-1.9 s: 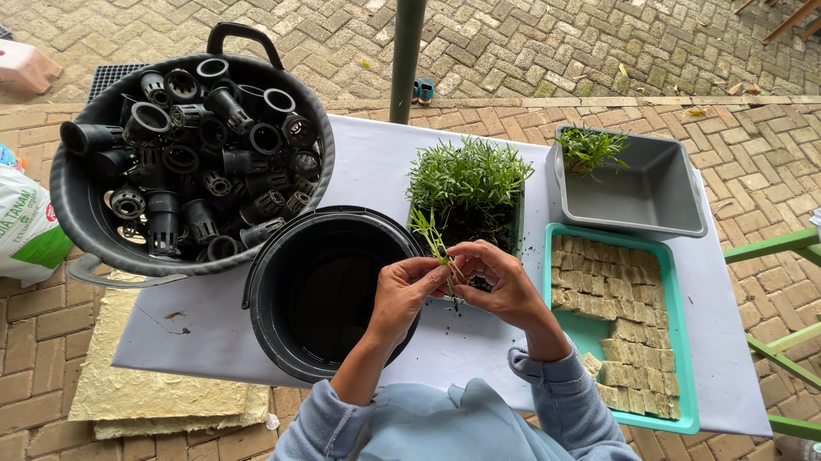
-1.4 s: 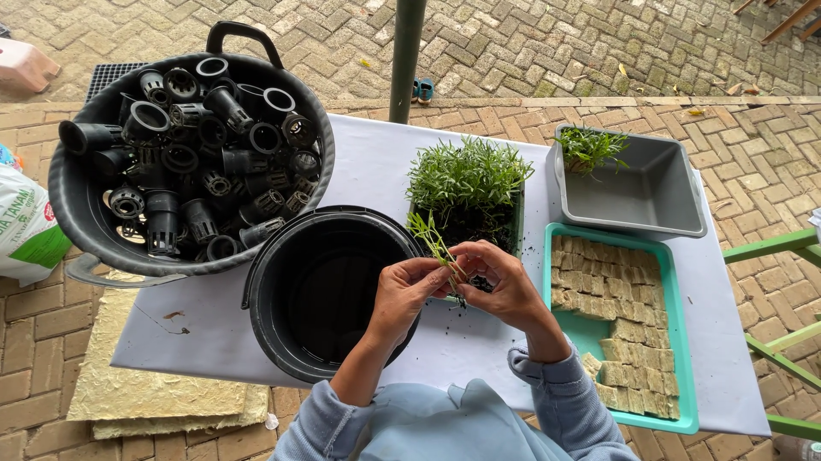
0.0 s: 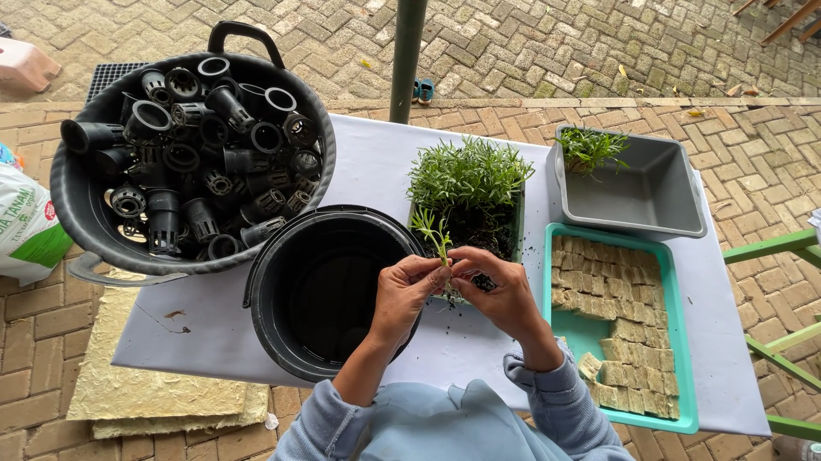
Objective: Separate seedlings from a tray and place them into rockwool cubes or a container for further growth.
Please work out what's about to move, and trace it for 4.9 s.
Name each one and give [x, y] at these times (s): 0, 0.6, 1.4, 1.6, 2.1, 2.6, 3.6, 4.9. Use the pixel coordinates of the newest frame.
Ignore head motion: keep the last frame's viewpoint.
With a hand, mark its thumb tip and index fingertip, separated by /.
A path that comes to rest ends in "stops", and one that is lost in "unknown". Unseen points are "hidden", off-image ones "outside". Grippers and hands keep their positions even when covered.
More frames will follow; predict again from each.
bunch of green seedlings: [440, 248] [423, 243] [428, 250] [428, 248] [437, 251] [451, 252] [417, 244] [430, 243]
left hand: [446, 272]/[448, 266] [434, 259]/[437, 257] [440, 264]/[440, 266] [442, 263]/[443, 266] [451, 268]/[452, 270] [453, 278]/[460, 280] [426, 258]/[430, 262] [441, 261]/[444, 263]
right hand: [452, 283]/[451, 250] [491, 229]/[492, 209] [452, 216]/[449, 211] [467, 217]/[464, 208] [477, 261]/[472, 249] [463, 278]/[459, 255] [431, 210]/[432, 205] [470, 248]/[472, 247]

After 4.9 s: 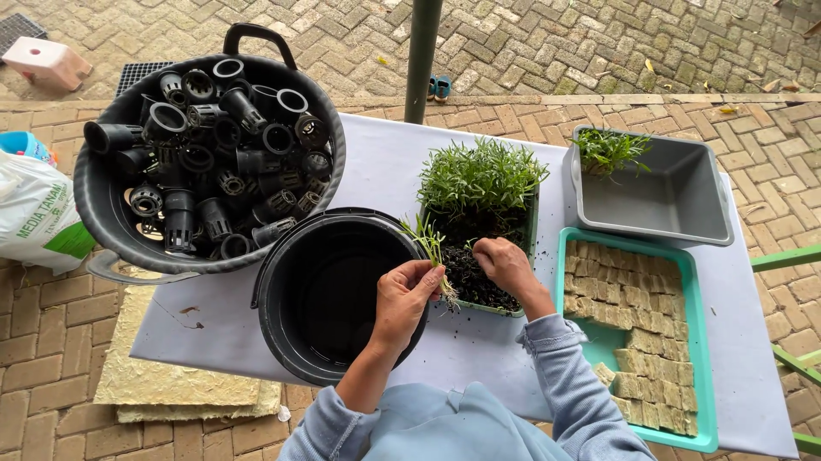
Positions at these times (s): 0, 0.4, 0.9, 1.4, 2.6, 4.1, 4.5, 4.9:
bunch of green seedlings: [431, 250] [432, 251] [440, 255] [444, 253] [395, 273] [362, 236] [331, 247] [335, 245]
left hand: [442, 268]/[446, 270] [443, 270]/[446, 270] [446, 275]/[450, 271] [450, 279]/[453, 273] [382, 287]/[385, 282] [374, 255]/[374, 248] [344, 261]/[342, 250] [348, 255]/[346, 258]
right hand: [476, 252]/[479, 251] [478, 252]/[479, 249] [456, 278]/[454, 268] [461, 280]/[456, 269] [412, 295]/[408, 286] [397, 316]/[409, 310] [404, 296]/[402, 295] [376, 282]/[371, 274]

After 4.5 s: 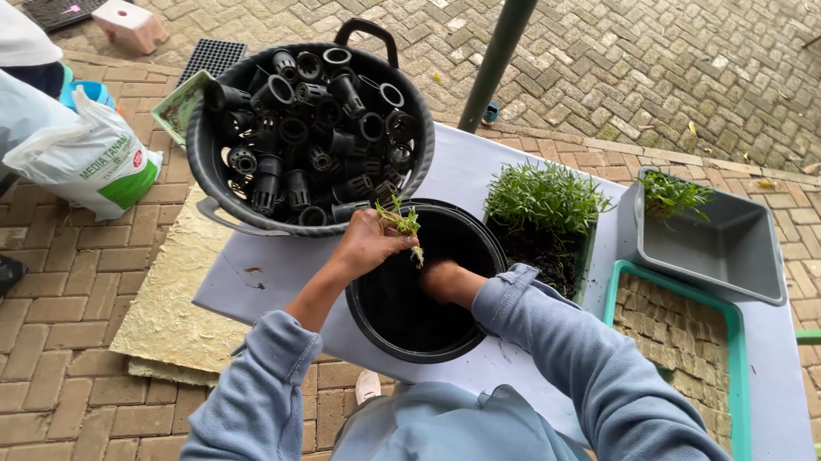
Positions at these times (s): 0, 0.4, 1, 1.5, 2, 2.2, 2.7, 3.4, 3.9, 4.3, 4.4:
bunch of green seedlings: [404, 225] [407, 225] [445, 219] [464, 229] [482, 222] [492, 221] [535, 230] [513, 229] [398, 212] [450, 251] [446, 246]
left hand: [415, 241]/[412, 231] [418, 236]/[413, 239] [460, 230]/[457, 237] [469, 251]/[474, 249] [495, 246]/[498, 239] [505, 241]/[505, 235] [554, 255]/[555, 252] [528, 253]/[528, 248] [425, 234]/[424, 229] [438, 258]/[442, 251] [430, 259]/[439, 253]
right hand: [437, 293]/[435, 291] [437, 267]/[432, 259] [458, 253]/[463, 236] [472, 261]/[463, 248] [494, 257]/[481, 245] [499, 261]/[492, 240] [546, 269]/[559, 254] [535, 272]/[553, 263] [441, 291]/[446, 283] [463, 277]/[470, 262] [475, 281]/[482, 267]

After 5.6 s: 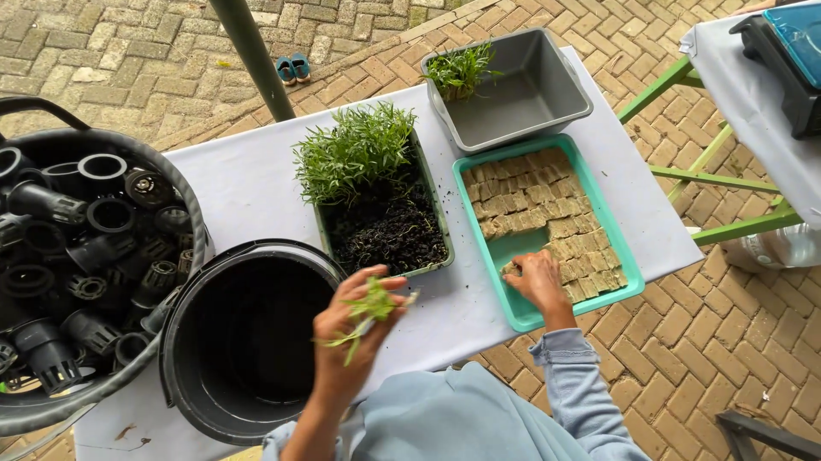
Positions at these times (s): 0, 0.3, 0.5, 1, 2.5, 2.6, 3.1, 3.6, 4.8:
bunch of green seedlings: [373, 307] [443, 282] [444, 279] [224, 348] [219, 347] [225, 345] [260, 336] [268, 336] [273, 337]
beige rockwool cube: [512, 270] [497, 252] [471, 269] [315, 316] [265, 325] [268, 331] [287, 340] [292, 347] [306, 341]
left hand: [400, 310]/[399, 299] [460, 302]/[458, 291] [461, 301]/[457, 291] [259, 346]/[247, 339] [238, 358]/[228, 356] [244, 358]/[231, 354] [283, 353]/[272, 351] [288, 360]/[278, 351] [295, 363]/[289, 352]
right hand: [505, 278]/[513, 263] [498, 267]/[498, 241] [476, 286]/[475, 254] [320, 332]/[296, 314] [275, 326]/[271, 322] [279, 336]/[263, 325] [304, 353]/[283, 322] [312, 345]/[293, 330] [319, 342]/[319, 327]

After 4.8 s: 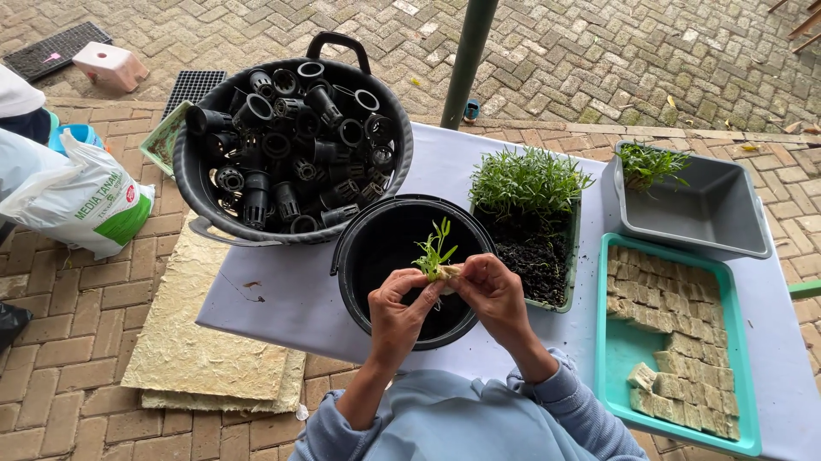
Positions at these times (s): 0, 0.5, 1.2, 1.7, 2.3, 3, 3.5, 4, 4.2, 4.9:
bunch of green seedlings: [434, 256] [431, 256] [423, 254] [413, 248] [428, 249] [472, 253] [490, 240] [534, 252] [579, 255] [711, 177]
beige rockwool cube: [449, 275] [451, 277] [452, 286] [447, 286] [447, 289] [463, 289] [469, 285] [491, 287] [524, 295] [661, 207]
left hand: [440, 284]/[437, 275] [440, 285]/[440, 276] [445, 283]/[443, 276] [435, 274]/[437, 266] [443, 274]/[440, 265] [468, 288]/[466, 280] [469, 295]/[469, 275] [482, 298]/[479, 289] [514, 303]/[511, 294] [546, 299]/[543, 277]
right hand: [454, 283]/[461, 271] [465, 273]/[467, 259] [454, 284]/[454, 276] [457, 285]/[447, 275] [455, 295]/[456, 285] [474, 292]/[487, 268] [475, 286]/[474, 274] [484, 299]/[488, 285] [514, 304]/[516, 294] [653, 201]/[655, 198]

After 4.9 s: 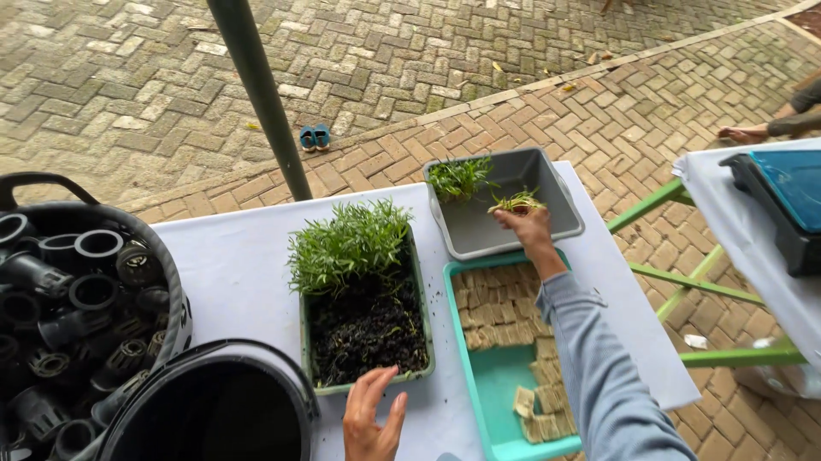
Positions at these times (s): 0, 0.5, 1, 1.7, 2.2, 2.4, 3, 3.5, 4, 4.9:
bunch of green seedlings: [517, 204] [494, 174] [482, 178] stops
small green seedling sprig: hidden hidden hidden hidden hidden hidden hidden hidden [379, 311] [395, 301]
left hand: [402, 396]/[392, 369] [398, 411]/[398, 403] [399, 412]/[400, 403] [405, 413]/[406, 407] [385, 417]/[384, 412] [361, 426]/[362, 420] [335, 437]/[334, 433] [332, 437]/[332, 433] [344, 361]/[345, 354] [326, 335]/[331, 327]
right hand: [496, 214]/[498, 209] [495, 191]/[497, 191] [483, 196]/[490, 191] [495, 199]/[503, 182] [488, 277]/[483, 266] [435, 312]/[430, 304] [338, 299]/[337, 290] [334, 283]/[338, 278] [385, 312]/[384, 306] [394, 319]/[392, 314]

